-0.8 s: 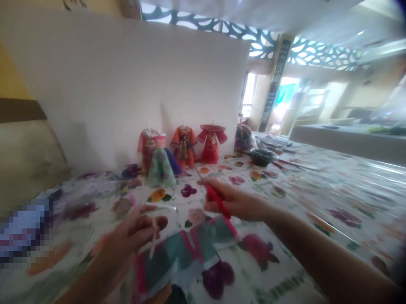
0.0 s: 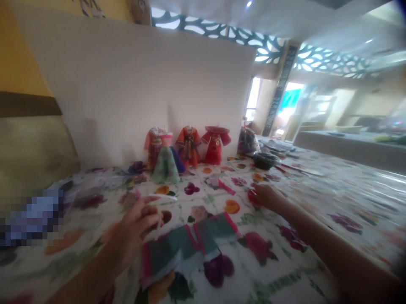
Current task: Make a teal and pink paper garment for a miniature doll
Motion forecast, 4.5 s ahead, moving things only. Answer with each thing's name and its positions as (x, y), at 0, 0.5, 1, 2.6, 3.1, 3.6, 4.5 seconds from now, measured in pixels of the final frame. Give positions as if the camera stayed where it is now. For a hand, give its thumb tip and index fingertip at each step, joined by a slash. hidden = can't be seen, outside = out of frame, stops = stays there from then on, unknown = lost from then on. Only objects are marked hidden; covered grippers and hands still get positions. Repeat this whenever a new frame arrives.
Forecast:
white tape strip: (164, 197) (159, 196) (159, 200) (167, 200) (167, 199) (168, 200) (163, 206)
white tape strip: (159, 221) (160, 221) (160, 233) hidden hidden hidden hidden
left hand: (161, 212)/(158, 198) (162, 213)/(158, 200) (167, 219)/(165, 202) (166, 217)/(160, 205) (165, 215)/(162, 204) (163, 216)/(165, 210) (163, 216)/(166, 213)

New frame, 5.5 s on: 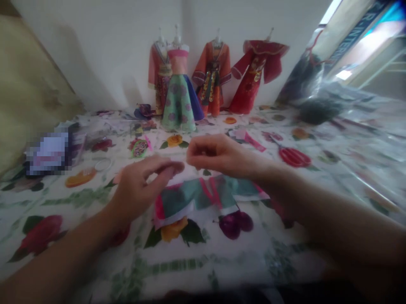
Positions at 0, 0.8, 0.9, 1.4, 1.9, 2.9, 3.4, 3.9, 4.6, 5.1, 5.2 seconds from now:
teal and pink paper garment: (208, 194) (208, 194) (208, 194) (217, 189) (221, 183) (218, 182) (222, 182) (222, 182) (230, 190) (234, 205) (231, 196)
white tape strip: (181, 158) (222, 166) (226, 167) (245, 171) (253, 158) (246, 152) (242, 154) (241, 153) (241, 155) (242, 151) (241, 152)
left hand: (173, 167)/(182, 166) (199, 186)/(195, 192) (206, 189)/(199, 193) (217, 180)/(220, 173) (225, 173)/(218, 166) (218, 179)/(212, 166) (226, 179)/(218, 185) (224, 178)/(225, 180) (245, 188)/(238, 204) (245, 198)/(243, 220) (241, 180)/(246, 203)
right hand: (187, 162)/(196, 167) (259, 164)/(262, 168) (257, 169)/(258, 173) (251, 177)/(252, 181) (251, 163)/(253, 164) (243, 159)/(244, 153) (239, 160)/(241, 157) (238, 159)/(240, 158) (239, 159)/(240, 161) (242, 157)/(243, 157) (244, 152)/(246, 153)

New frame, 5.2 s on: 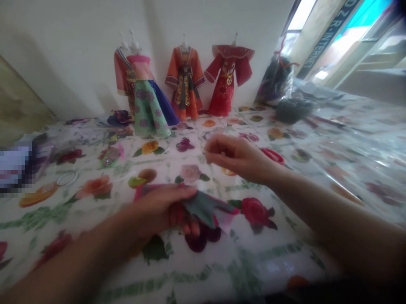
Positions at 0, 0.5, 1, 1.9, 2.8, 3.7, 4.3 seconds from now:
teal and pink paper garment: (198, 204) (175, 172) (173, 171) (168, 168) stops
white tape strip: (203, 158) (198, 163) (192, 169) (188, 167) (190, 173) stops
left hand: (201, 187)/(203, 213) (189, 171)/(189, 176) (187, 170)/(185, 175) (186, 170)/(188, 177) (187, 176)/(193, 175) (187, 184)/(192, 183) (182, 177)/(194, 181)
right hand: (204, 158)/(209, 159) (203, 156)/(207, 160) (196, 168)/(202, 172) (195, 172)/(202, 177) (189, 175)/(204, 179) stops

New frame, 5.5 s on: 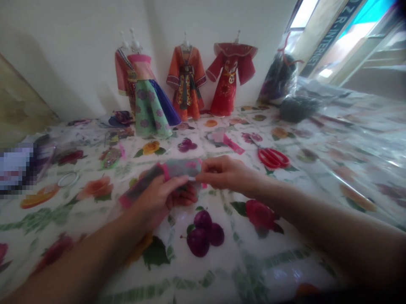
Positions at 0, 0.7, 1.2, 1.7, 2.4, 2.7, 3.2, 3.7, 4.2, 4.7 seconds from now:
left hand: (190, 176)/(196, 183) (189, 176)/(194, 184) (193, 178)/(195, 184) (190, 178)/(193, 184) (195, 179)/(189, 194) (194, 181)/(188, 195) (193, 177)/(184, 187) (191, 173)/(190, 177) (186, 172)/(186, 173) (191, 174)/(190, 172)
right hand: (191, 181)/(208, 183) (190, 180)/(209, 183) (192, 181)/(208, 184) (192, 181)/(206, 185) (193, 181)/(204, 188) (193, 182)/(203, 189) (193, 180)/(199, 188) (193, 180)/(197, 187) stops

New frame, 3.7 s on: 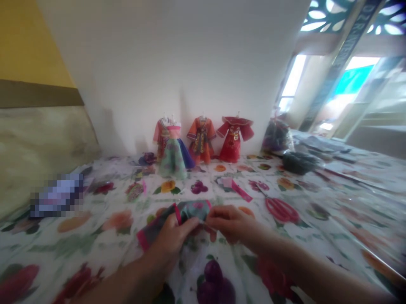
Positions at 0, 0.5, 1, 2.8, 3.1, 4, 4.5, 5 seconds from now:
left hand: (205, 215)/(204, 220) (201, 214)/(200, 215) (204, 217)/(203, 215) (202, 216)/(197, 211) (202, 216)/(197, 210) (199, 215)/(194, 209) (197, 213)/(196, 210) (199, 212)/(199, 212)
right hand: (206, 223)/(209, 230) (206, 220)/(209, 227) (208, 224)/(211, 228) (209, 225)/(209, 225) (209, 224)/(209, 224) (208, 207)/(215, 225) (205, 214)/(208, 225) (206, 211)/(207, 220)

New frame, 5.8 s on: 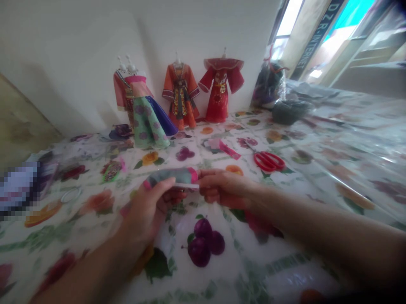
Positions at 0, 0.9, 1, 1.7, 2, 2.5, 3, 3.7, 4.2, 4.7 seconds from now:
white tape strip: (185, 185) (177, 186) (177, 186) (176, 187) (175, 186) stops
left hand: (177, 177)/(178, 178) (186, 181)/(182, 186) (187, 182)/(183, 187) (187, 181)/(183, 187) (186, 181)/(182, 189) (185, 180)/(181, 189) (185, 179)/(182, 186) (184, 180)/(176, 192) stops
right hand: (193, 188)/(198, 180) (192, 189)/(192, 185) (191, 189)/(192, 186) (190, 195)/(191, 188) (189, 194)/(190, 187) (188, 194)/(188, 188) (187, 192)/(186, 191) (185, 184)/(187, 194) (187, 193)/(187, 195) (188, 200)/(186, 197)

